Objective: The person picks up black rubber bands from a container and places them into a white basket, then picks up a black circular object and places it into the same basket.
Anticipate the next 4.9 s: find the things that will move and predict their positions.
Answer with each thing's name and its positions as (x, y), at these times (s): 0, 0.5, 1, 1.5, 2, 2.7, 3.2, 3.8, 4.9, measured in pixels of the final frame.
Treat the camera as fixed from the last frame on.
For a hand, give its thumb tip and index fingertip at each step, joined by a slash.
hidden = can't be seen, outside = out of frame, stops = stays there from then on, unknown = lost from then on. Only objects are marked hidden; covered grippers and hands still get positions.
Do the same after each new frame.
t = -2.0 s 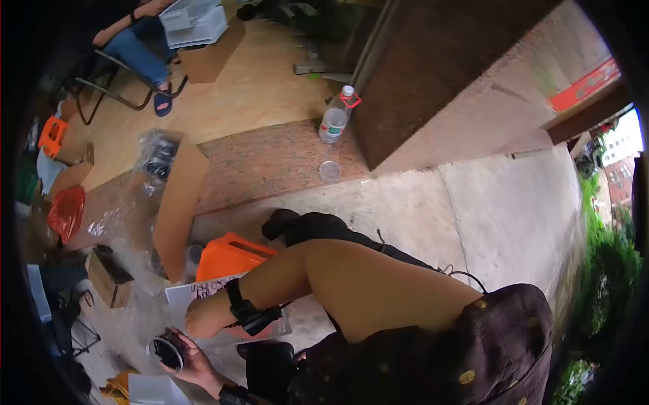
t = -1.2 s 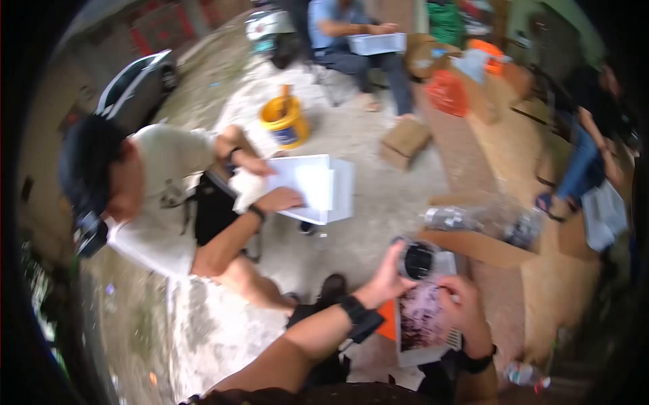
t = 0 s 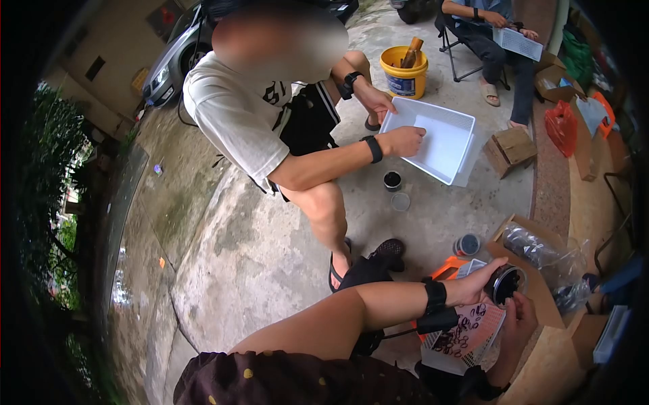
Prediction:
clear round plastic jar of black rubber bands: (506, 285) (505, 270) (502, 270) (501, 271) (503, 281) (501, 282) (501, 268) (503, 268) (503, 274)
left hand: (505, 258)/(514, 275) (502, 242)/(515, 258) (500, 242)/(515, 259) (500, 242)/(515, 260) (504, 254)/(516, 272) (504, 256)/(515, 276) (498, 241)/(515, 258) (501, 240)/(515, 259) (504, 246)/(517, 265)
right hand: (512, 302)/(514, 296) (480, 314)/(485, 309) (446, 322)/(446, 321) (476, 311)/(477, 310) (534, 306)/(537, 301) (525, 301)/(529, 294) (455, 317)/(456, 313) (463, 313)/(464, 311) (525, 298)/(527, 291)

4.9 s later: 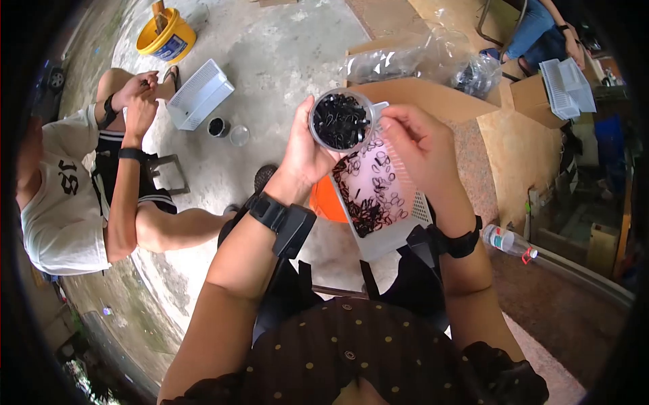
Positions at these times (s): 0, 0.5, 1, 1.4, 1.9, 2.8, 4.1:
clear round plastic jar of black rubber bands: (341, 120) (329, 113) (334, 120) (344, 120) (355, 125) (326, 105) (329, 111)
left hand: (310, 95)/(351, 97) (293, 91)/(332, 87) (300, 95)/(338, 95) (310, 93)/(352, 99) (331, 99)/(371, 108) (290, 83)/(331, 84) (291, 89)/(334, 90)
right hand: (388, 126)/(384, 116) (356, 182)/(351, 165) (359, 175)/(359, 176) (378, 158)/(381, 155) (381, 137)/(388, 131) (357, 138)/(359, 123) (364, 155)/(365, 155)

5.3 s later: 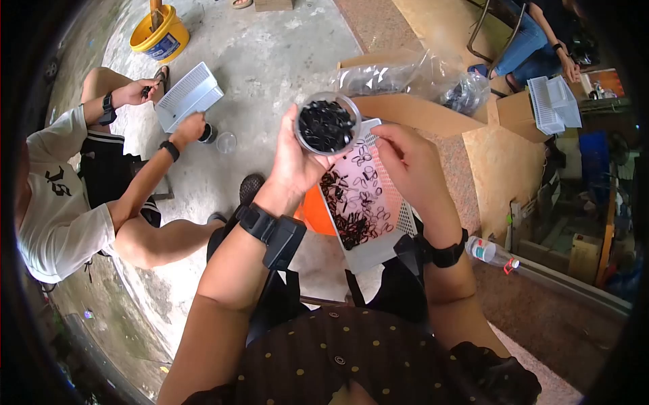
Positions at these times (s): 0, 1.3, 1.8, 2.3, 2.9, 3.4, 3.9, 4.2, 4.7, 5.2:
clear round plastic jar of black rubber bands: (328, 124) (322, 124) (346, 141) (326, 125) (322, 129) (326, 132) (332, 134) (329, 133) (341, 142) (333, 136)
left hand: (293, 105)/(335, 104) (288, 104)/(324, 101) (316, 114)/(352, 122) (296, 111)/(336, 115) (289, 108)/(329, 108) (294, 109)/(334, 111) (298, 111)/(337, 113) (296, 109)/(335, 112) (315, 114)/(347, 123) (300, 111)/(337, 113)
right hand: (380, 144)/(378, 134) (371, 164)/(371, 160) (382, 152)/(381, 144) (364, 161)/(367, 156) (334, 197)/(336, 195) (347, 187)/(347, 186) (347, 184)/(346, 178) (367, 161)/(363, 155) (367, 153)/(369, 134) (356, 176)/(355, 171)

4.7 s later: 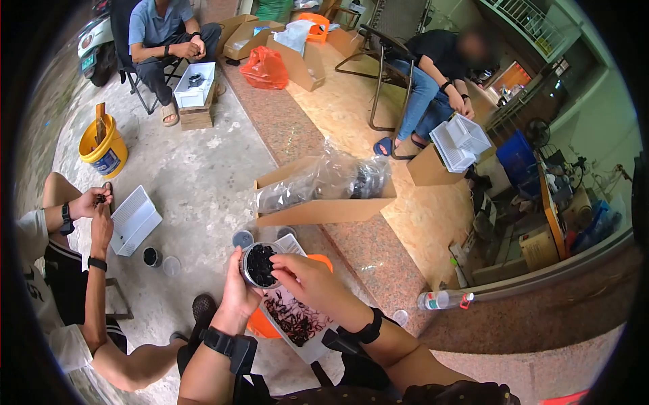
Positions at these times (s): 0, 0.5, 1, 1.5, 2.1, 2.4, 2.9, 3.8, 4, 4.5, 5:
clear round plastic jar of black rubber bands: (262, 265) (255, 261) (255, 261) (253, 260) (256, 257) (262, 261) (260, 263) (255, 259) (227, 251) (241, 254) (243, 254)
left hand: (236, 247)/(263, 249) (225, 245)/(254, 242) (224, 246)/(253, 242) (225, 246)/(253, 241) (227, 243)/(256, 239) (234, 245)/(263, 245) (233, 244)/(259, 246) (225, 244)/(256, 241) (202, 245)/(234, 235) (211, 243)/(240, 234) (213, 244)/(239, 236)
right hand: (278, 274)/(276, 260) (284, 287)/(282, 283) (276, 314)/(275, 311) (281, 302)/(279, 303) (293, 286)/(285, 283) (285, 272)/(275, 263) (281, 276)/(275, 265) (277, 285)/(272, 274) (288, 275)/(283, 267) (288, 304)/(285, 299) (290, 321)/(287, 316)

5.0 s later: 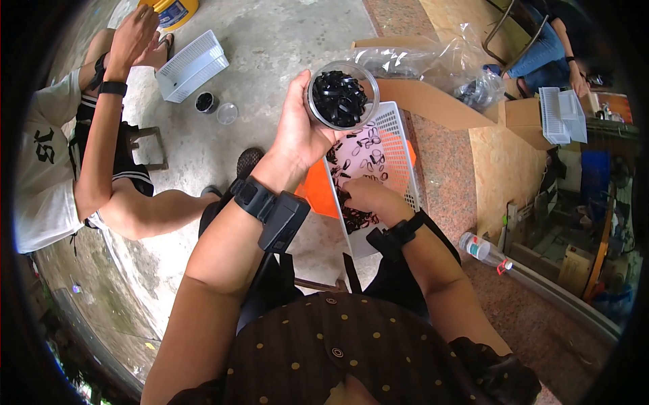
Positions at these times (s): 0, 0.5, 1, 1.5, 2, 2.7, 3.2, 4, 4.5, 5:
clear round plastic jar of black rubber bands: (342, 97) (339, 98) (360, 118) (335, 98) (343, 101) (372, 129) (354, 117) (351, 117) (361, 120) (359, 113)
left hand: (305, 73)/(343, 73) (304, 74)/(342, 76) (330, 87)/(370, 97) (302, 75)/(347, 79) (308, 72)/(352, 77) (344, 96)/(376, 106) (325, 87)/(360, 95) (318, 84)/(356, 93) (335, 87)/(370, 98) (331, 82)/(367, 94)
right hand: (350, 201)/(348, 195) (382, 157)/(377, 150) (410, 129)/(409, 108) (352, 201)/(347, 191) (353, 190)/(353, 191) (412, 147)/(410, 136) (371, 174)/(370, 164) (351, 187)/(347, 183) (357, 185)/(358, 181) (375, 171)/(376, 164)

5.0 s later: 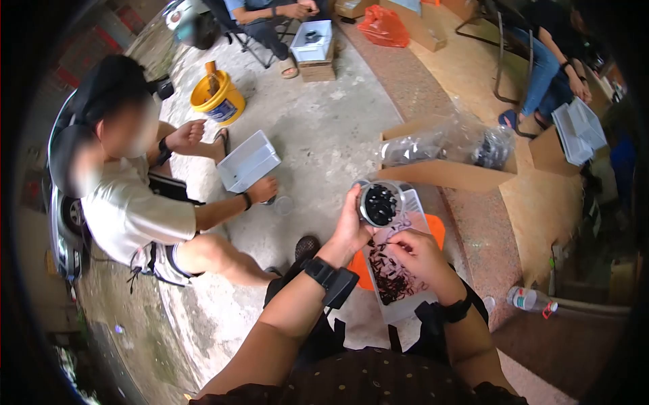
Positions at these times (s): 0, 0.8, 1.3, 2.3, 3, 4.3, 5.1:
clear round plastic jar of black rubber bands: (379, 205) (384, 215) (386, 215) (386, 222) (377, 209) (380, 211) (375, 208)
left hand: (355, 185)/(384, 188) (363, 194)/(390, 199) (364, 193)/(386, 200) (366, 196)/(389, 206) (351, 188)/(380, 191) (356, 190)/(381, 195) (352, 187)/(376, 191)
right hand: (392, 247)/(393, 242) (406, 231)/(409, 224) (401, 232)/(401, 226) (402, 230)/(401, 222) (390, 297)/(389, 288) (384, 256)/(382, 251) (399, 235)/(399, 232)

